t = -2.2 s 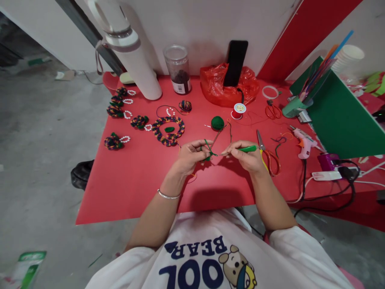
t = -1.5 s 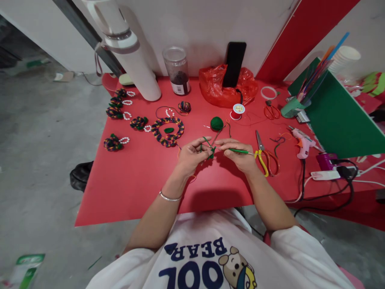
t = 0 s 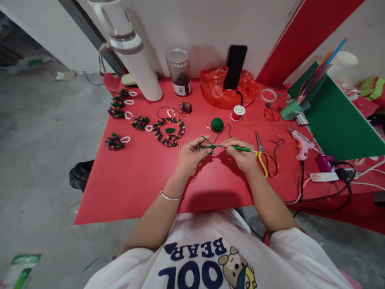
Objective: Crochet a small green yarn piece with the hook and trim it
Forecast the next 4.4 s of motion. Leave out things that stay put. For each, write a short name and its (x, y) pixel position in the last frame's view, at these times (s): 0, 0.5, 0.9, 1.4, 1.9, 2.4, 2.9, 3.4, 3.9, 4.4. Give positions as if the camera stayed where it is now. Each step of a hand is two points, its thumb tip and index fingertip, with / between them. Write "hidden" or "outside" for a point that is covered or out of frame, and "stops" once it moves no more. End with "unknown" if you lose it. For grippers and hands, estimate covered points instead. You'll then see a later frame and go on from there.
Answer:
green-handled crochet hook: (238, 149) (235, 150) (228, 158) (233, 152) (225, 162) (228, 161) (226, 158) (224, 159) (222, 157) (220, 160)
left hand: (214, 150)/(210, 137) (214, 150)/(211, 136) (217, 151)/(214, 138) (218, 156)/(215, 137) (216, 156)/(208, 130) (216, 154)/(200, 126) (213, 149)/(197, 123) (212, 146)/(199, 126) (214, 151)/(207, 135) (213, 150)/(201, 129)
right hand: (226, 146)/(223, 147) (222, 148)/(220, 149) (216, 152)/(214, 150) (221, 150)/(218, 151) (213, 157)/(209, 155) (214, 156)/(210, 149) (215, 152)/(209, 146) (214, 152)/(210, 146) (216, 156)/(210, 151) (213, 156)/(207, 149)

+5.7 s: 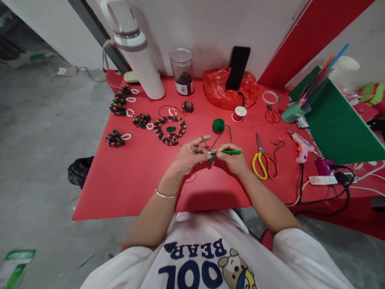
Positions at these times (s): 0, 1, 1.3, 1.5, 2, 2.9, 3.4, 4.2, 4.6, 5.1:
green-handled crochet hook: (229, 153) (232, 152) (232, 150) (233, 149) (233, 148) (232, 150) (233, 148) (237, 150) (235, 155) (230, 159)
right hand: (216, 155)/(217, 153) (218, 150)/(215, 150) (221, 148)/(218, 152) (222, 149)/(219, 153) (225, 148)/(223, 154) (226, 148)/(222, 152) (229, 146)/(224, 152) (229, 152)/(224, 158) (223, 154)/(219, 159) (218, 157)/(214, 157)

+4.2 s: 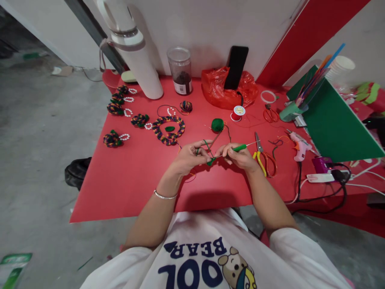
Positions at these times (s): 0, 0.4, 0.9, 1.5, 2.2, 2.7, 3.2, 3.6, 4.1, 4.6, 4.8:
green-handled crochet hook: (236, 149) (234, 154) (229, 158) (228, 162) (237, 154) (237, 151) (231, 157) (226, 164) stops
small green crochet piece: (211, 161) (209, 157) (211, 154) (211, 155) (208, 158) (208, 157) (211, 154) (210, 151) stops
left hand: (212, 161)/(213, 142) (211, 155)/(209, 136) (210, 152)/(209, 135) (212, 153)/(212, 139) (209, 158)/(212, 144) (211, 156)/(211, 143) (214, 152)/(213, 142) (214, 148)/(210, 136) (210, 145)/(208, 139) (213, 150)/(208, 133) (215, 149)/(206, 130)
right hand: (228, 151)/(224, 157) (222, 153)/(219, 158) (217, 156)/(213, 156) (214, 160)/(211, 155) (223, 154)/(218, 157) (224, 150)/(217, 153) (217, 155)/(212, 153) (213, 156)/(209, 153) (215, 155)/(210, 151) stops

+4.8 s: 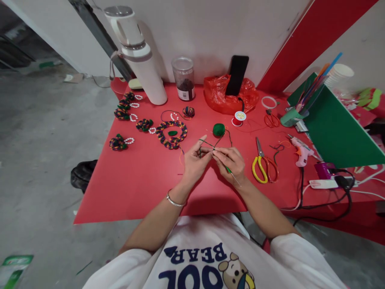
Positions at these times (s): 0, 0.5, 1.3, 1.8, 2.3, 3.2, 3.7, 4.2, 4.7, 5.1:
green-handled crochet hook: (226, 168) (231, 160) (238, 161) (238, 159) (238, 159) (237, 158) (235, 159) stops
small green crochet piece: (212, 153) (211, 158) (208, 162) (207, 163) (207, 163) (212, 159) stops
left hand: (216, 153)/(208, 135) (214, 155)/(211, 141) (211, 160)/(212, 147) (210, 162)/(214, 150) (210, 162)/(214, 151) (215, 158)/(214, 144) (216, 157)/(213, 142) (215, 157)/(213, 141) stops
right hand: (216, 158)/(210, 153) (218, 159)/(213, 155) (222, 163)/(218, 162) (225, 162)/(219, 161) (225, 159)/(220, 160) (224, 157)/(219, 157) (222, 156)/(217, 156) stops

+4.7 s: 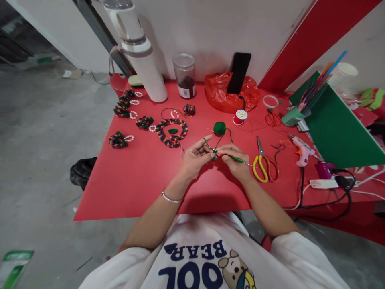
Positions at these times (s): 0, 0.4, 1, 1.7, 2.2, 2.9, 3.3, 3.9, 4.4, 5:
green-handled crochet hook: (234, 158) (234, 158) (235, 157) (237, 159) (240, 160) (241, 159) (239, 156) (240, 152) stops
small green crochet piece: (214, 156) (214, 156) (214, 156) (211, 159) (208, 162) (206, 161) (209, 161) (212, 158) stops
left hand: (217, 154)/(213, 136) (217, 155)/(213, 136) (217, 156)/(214, 137) (215, 156)/(214, 139) (212, 160)/(216, 145) (208, 158)/(215, 147) (213, 159)/(215, 147) (216, 156)/(213, 152) stops
right hand: (222, 156)/(217, 153) (222, 155)/(217, 153) (222, 156)/(217, 154) (224, 161)/(219, 157) (226, 162)/(221, 160) (227, 161)/(223, 158) (228, 156)/(222, 154) (232, 149)/(226, 148) stops

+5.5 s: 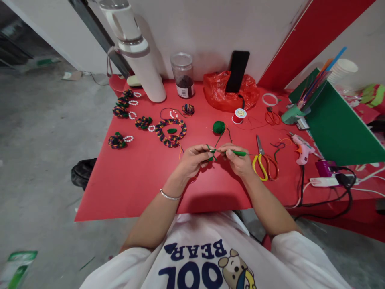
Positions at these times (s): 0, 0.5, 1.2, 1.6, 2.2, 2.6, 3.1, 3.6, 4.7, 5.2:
green-handled crochet hook: (236, 153) (235, 154) (229, 159) (236, 154) (238, 153) (240, 154) (241, 153) (240, 153) (240, 153) (237, 154)
left hand: (216, 155)/(212, 151) (215, 154)/(213, 142) (218, 157)/(215, 138) (215, 159)/(215, 145) (214, 161)/(215, 150) (213, 159)/(214, 148) (215, 163)/(218, 146) (217, 157)/(217, 148) (215, 160)/(216, 149) (210, 157)/(213, 151)
right hand: (225, 151)/(220, 151) (223, 151)/(218, 150) (218, 156)/(213, 151) (226, 153)/(219, 152) (229, 154)/(222, 156) (228, 155)/(222, 158) (230, 153)/(223, 156) (230, 153)/(224, 155) (228, 154)/(223, 157) (224, 155)/(220, 158)

